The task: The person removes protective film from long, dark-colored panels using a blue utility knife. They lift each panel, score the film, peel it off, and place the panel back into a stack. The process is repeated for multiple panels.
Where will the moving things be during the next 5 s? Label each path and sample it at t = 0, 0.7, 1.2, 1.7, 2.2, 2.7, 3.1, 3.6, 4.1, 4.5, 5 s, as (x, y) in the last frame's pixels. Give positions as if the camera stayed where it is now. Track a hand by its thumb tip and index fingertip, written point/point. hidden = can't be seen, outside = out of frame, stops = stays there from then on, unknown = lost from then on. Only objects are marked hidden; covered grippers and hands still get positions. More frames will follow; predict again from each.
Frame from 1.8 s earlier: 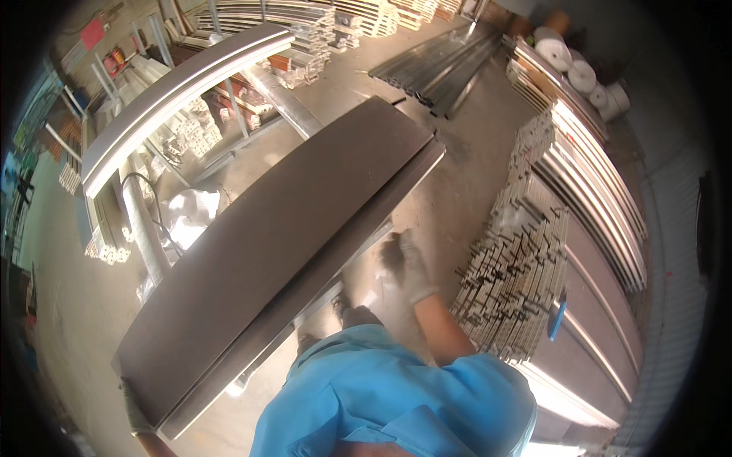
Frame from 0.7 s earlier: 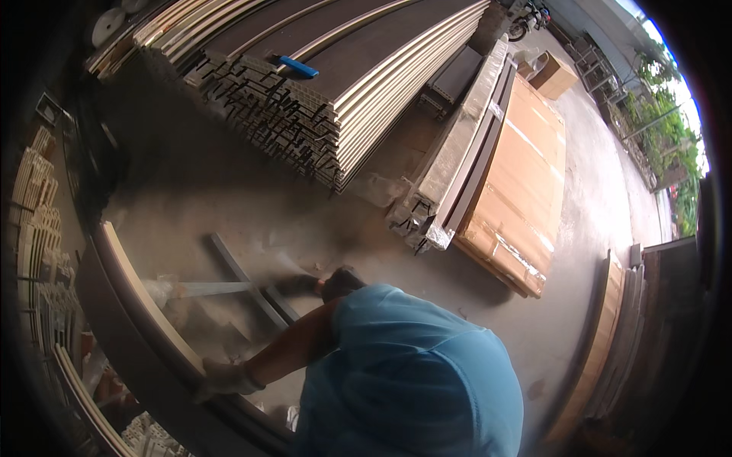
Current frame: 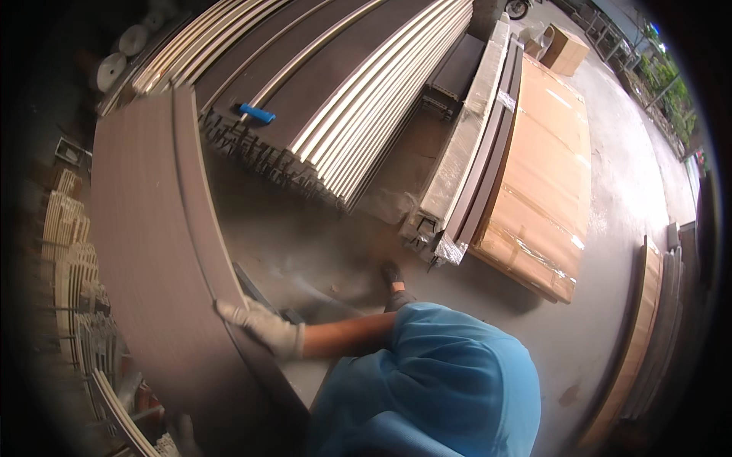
long dark brown panel: (177, 303) (430, 85) (561, 101) (526, 117) (493, 90) (488, 84) (471, 75) (454, 85) (448, 93) stops
left hand: (175, 409)/(168, 394) (330, 134)/(313, 87) (485, 132)/(480, 100) (496, 139)/(504, 137) (471, 95)/(473, 95) (476, 79)/(470, 87) (464, 61)/(452, 72) (447, 73)/(437, 79) (444, 79)/(433, 87) (443, 80)/(429, 86) (412, 116)/(404, 124)
right hand: (222, 302)/(210, 304) (524, 98)/(497, 82) (621, 169)/(613, 155) (555, 143)/(563, 151) (517, 104)/(516, 119) (509, 96)/(506, 112) (489, 73)/(486, 87) (468, 86)/(469, 104) (464, 96)/(461, 111) stops

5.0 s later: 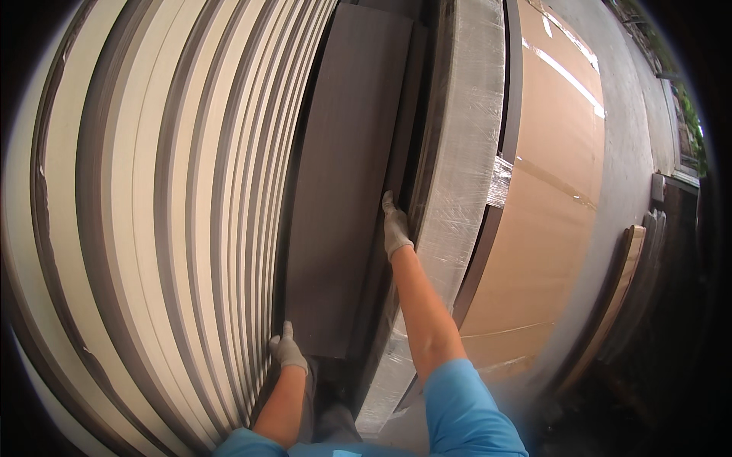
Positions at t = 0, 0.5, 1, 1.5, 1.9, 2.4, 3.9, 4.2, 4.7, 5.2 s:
long dark brown panel: (345, 183) (345, 188) (346, 155) (351, 113) (345, 115) (348, 107) hidden hidden hidden hidden
left hand: (288, 317)/(282, 325) (294, 335)/(306, 332) (282, 298)/(299, 289) (285, 225)/(309, 222) (285, 204)/(309, 200) (285, 211)/(294, 218) outside outside outside outside
right hand: (387, 191)/(388, 206) (390, 191)/(393, 206) (391, 153)/(401, 165) (375, 163)/(404, 160) (375, 240)/(386, 222) (384, 365)/(387, 351) outside outside outside outside

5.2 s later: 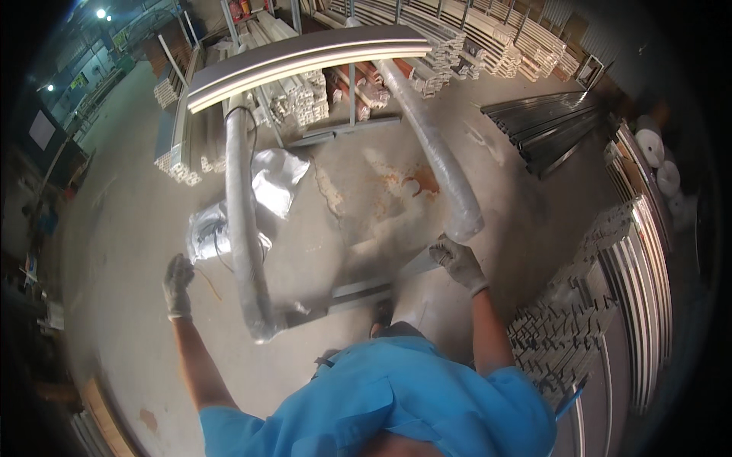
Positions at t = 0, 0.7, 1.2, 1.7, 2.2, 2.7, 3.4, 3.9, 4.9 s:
long dark brown panel: (303, 54) (303, 54) (307, 66) (289, 76) (291, 120) (325, 197) (353, 227) (420, 152) (420, 152)
black rubber strip: (240, 111) (240, 111) (240, 111) (240, 111) (240, 111) (240, 111) (232, 131) (324, 85) (468, 218)
left hand: (177, 262)/(180, 255) (163, 120)/(165, 131) (183, 100)/(181, 111) (197, 87)/(193, 100) (175, 136)/(167, 148) (171, 227)/(170, 222) (256, 129)/(257, 125) (319, 97)/(316, 95) (485, 229)/(490, 224)
right hand: (431, 253)/(432, 251) (452, 56)/(448, 64) (450, 54)/(442, 62) (448, 50)/(445, 55) (502, 83)/(500, 85) (537, 163)/(527, 162) (538, 166)/(525, 162) (466, 126)/(445, 122) (506, 251)/(515, 238)

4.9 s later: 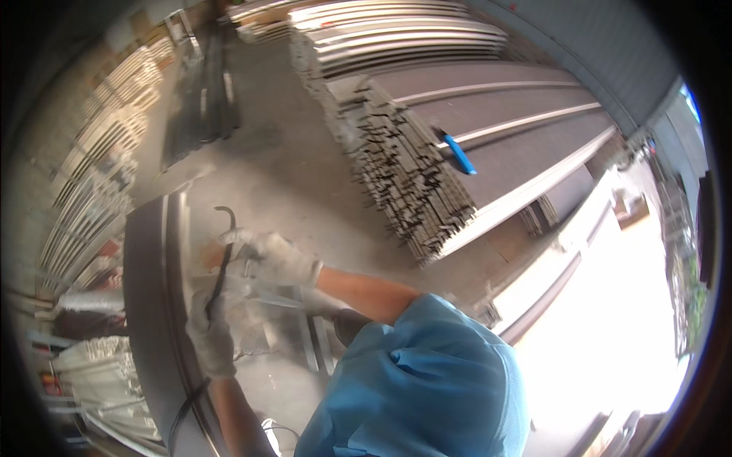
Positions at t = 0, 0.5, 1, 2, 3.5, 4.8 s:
black rubber strip: (212, 306) (200, 271) (175, 286) (160, 303) (160, 292) (173, 298)
blue utility knife: (459, 154) (451, 139) (396, 114) (274, 189) (202, 172) (156, 177)
left hand: (220, 296)/(215, 288) (201, 269)/(200, 262) (179, 281)/(178, 279) (168, 286)/(160, 283) (160, 282)/(153, 278) (176, 271)/(169, 268)
right hand: (246, 267)/(234, 255) (449, 153)/(459, 146) (396, 127)/(387, 126) (307, 176)/(295, 169) (226, 193)/(224, 189) (180, 197)/(172, 191)

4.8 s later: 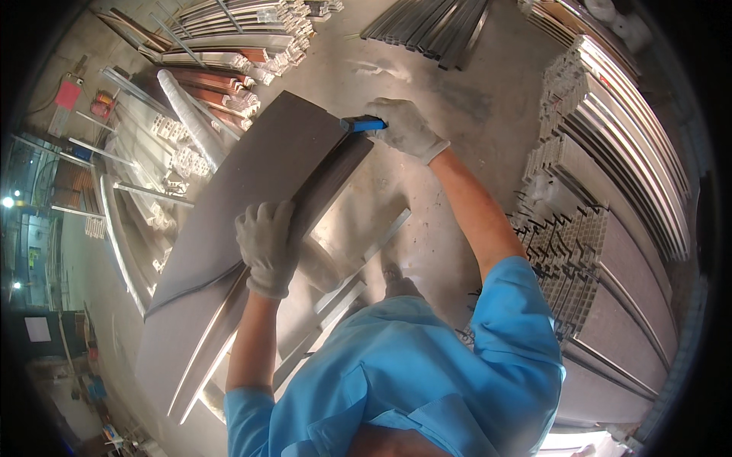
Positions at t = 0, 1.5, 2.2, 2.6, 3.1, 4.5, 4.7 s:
black rubber strip: (269, 234) (277, 202) (252, 231) (249, 253) (256, 262) (275, 254) (271, 255)
blue utility knife: (368, 125) (414, 109) (390, 145) stops
left hand: (296, 216)/(290, 206) (348, 136)/(344, 127) (349, 140)/(343, 125) (236, 268)/(229, 260) (256, 286)/(245, 285) (268, 287)/(254, 284) (268, 283)/(255, 281)
right hand: (369, 129)/(366, 115) (400, 116)/(401, 109) (374, 145)/(376, 128) (373, 145)/(376, 126) (373, 142)/(379, 131) (383, 138)/(385, 130) (373, 141)/(378, 134)

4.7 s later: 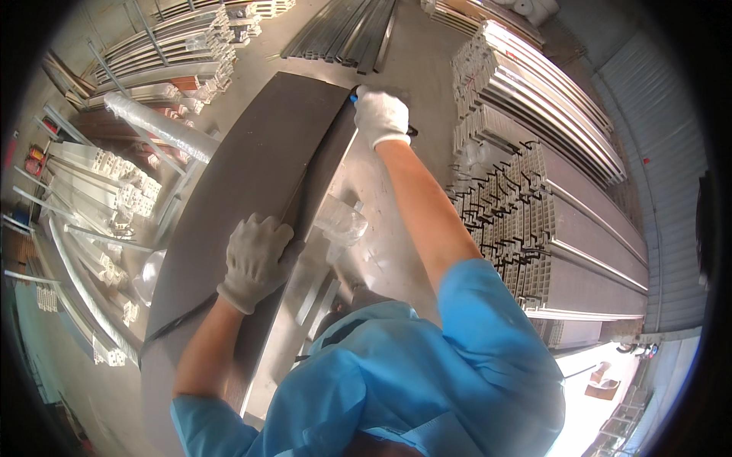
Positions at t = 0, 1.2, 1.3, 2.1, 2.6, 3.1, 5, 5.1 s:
black rubber strip: (288, 223) (234, 330) (233, 327) (238, 356) (220, 399) (223, 394) (219, 441) (219, 443)
blue utility knife: (375, 111) (345, 172) (345, 171) (282, 337) (283, 329) (288, 330) (254, 444) (252, 448)
left hand: (297, 245)/(283, 247) (222, 392)/(213, 398) (222, 389)/(213, 396) (235, 374)/(226, 380) outside outside outside outside
right hand: (361, 108)/(363, 104) (331, 170)/(329, 162) (332, 170)/(331, 161) (255, 335)/(267, 324) (260, 328)/(265, 316) (256, 326)/(262, 311) (228, 437)/(239, 434) (227, 441)/(237, 438)

